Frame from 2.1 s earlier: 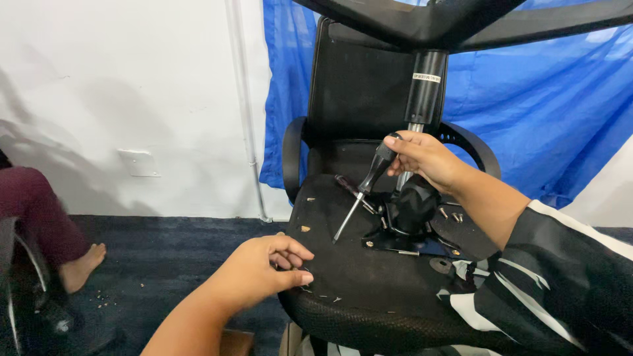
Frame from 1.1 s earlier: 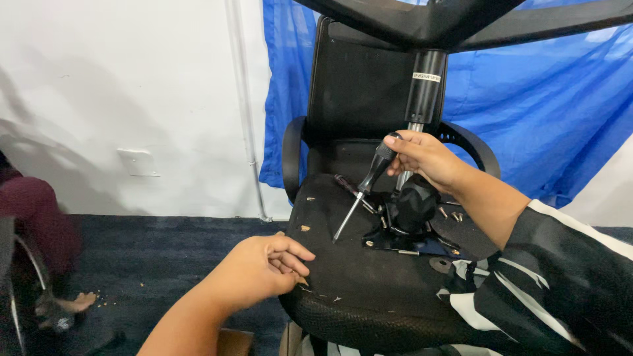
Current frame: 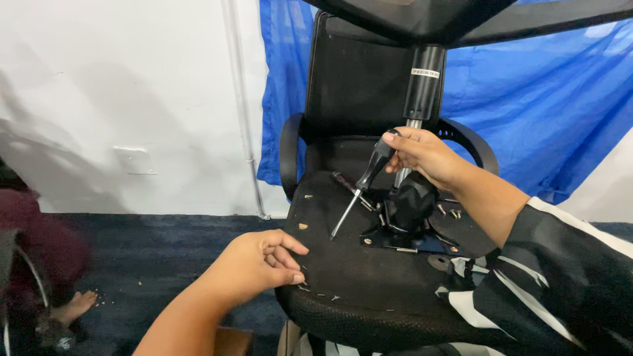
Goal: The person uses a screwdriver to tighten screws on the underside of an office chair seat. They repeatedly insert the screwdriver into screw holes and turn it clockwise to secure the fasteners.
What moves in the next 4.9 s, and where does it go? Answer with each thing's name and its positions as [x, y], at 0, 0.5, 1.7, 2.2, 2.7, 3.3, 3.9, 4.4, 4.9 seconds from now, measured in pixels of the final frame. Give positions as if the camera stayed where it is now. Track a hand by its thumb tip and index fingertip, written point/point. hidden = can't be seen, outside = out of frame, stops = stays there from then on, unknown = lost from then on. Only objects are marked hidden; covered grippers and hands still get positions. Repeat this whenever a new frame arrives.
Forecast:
black-handled screwdriver: [364, 182] [365, 182] [364, 182] [364, 181] [357, 181] [340, 197] [334, 197] [324, 194] [312, 196]
left hand: [297, 278]/[302, 256] [305, 284]/[307, 255] [293, 274]/[305, 263] [297, 274]/[299, 269] [295, 269]/[292, 253] [296, 268]/[300, 266] [298, 274]/[296, 273] stops
right hand: [388, 136]/[388, 151] [387, 136]/[388, 151] [386, 137]/[387, 153] [386, 136]/[385, 152] [374, 130]/[376, 143] [365, 135]/[358, 151] [364, 140]/[348, 146] [349, 140]/[341, 119] [335, 136]/[322, 124]

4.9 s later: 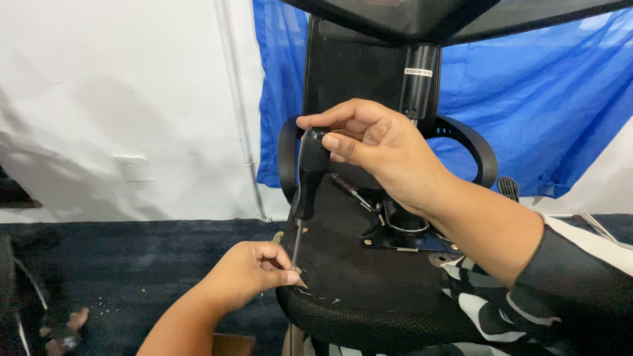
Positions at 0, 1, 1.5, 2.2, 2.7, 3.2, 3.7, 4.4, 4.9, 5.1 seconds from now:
black-handled screwdriver: [306, 199] [304, 194] [298, 192] [297, 192] [291, 198] [290, 177] [292, 167] stops
left hand: [296, 277]/[291, 277] [328, 201]/[291, 169] [313, 201]/[281, 157] [315, 194]/[285, 180] [302, 144]/[281, 152] [326, 168]/[297, 152] [312, 160]/[293, 135] [313, 159]/[293, 139] [310, 165]/[288, 141] [308, 163]/[289, 141]
right hand: [327, 139]/[314, 126] [313, 139]/[311, 133] [317, 141]/[297, 129] [313, 132]/[295, 121] [308, 131]/[284, 120] [298, 147]/[289, 132] [304, 141]/[287, 124] [307, 136]/[286, 121] [309, 123]/[298, 119] [312, 122]/[293, 119]

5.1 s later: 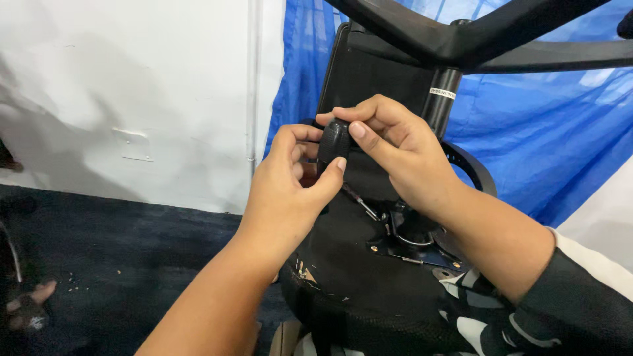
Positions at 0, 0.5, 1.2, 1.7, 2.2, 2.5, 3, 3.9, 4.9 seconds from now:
black-handled screwdriver: [328, 163] [327, 171] [319, 196] [319, 201] [317, 199] [325, 196] [326, 196] [322, 200] [347, 188]
left hand: [344, 163]/[325, 140] [350, 168]/[332, 138] [333, 160]/[320, 133] [345, 177]/[324, 141] [345, 171]/[329, 143] [326, 156]/[334, 149] [338, 164]/[329, 147] [344, 239]/[338, 208] [310, 267]/[311, 261]
right hand: [355, 126]/[336, 120] [351, 127]/[337, 119] [350, 132]/[330, 119] [345, 139]/[332, 124] [344, 129]/[332, 117] [345, 137]/[336, 123] [352, 132]/[331, 119] [340, 148]/[317, 122] [376, 136]/[379, 111]

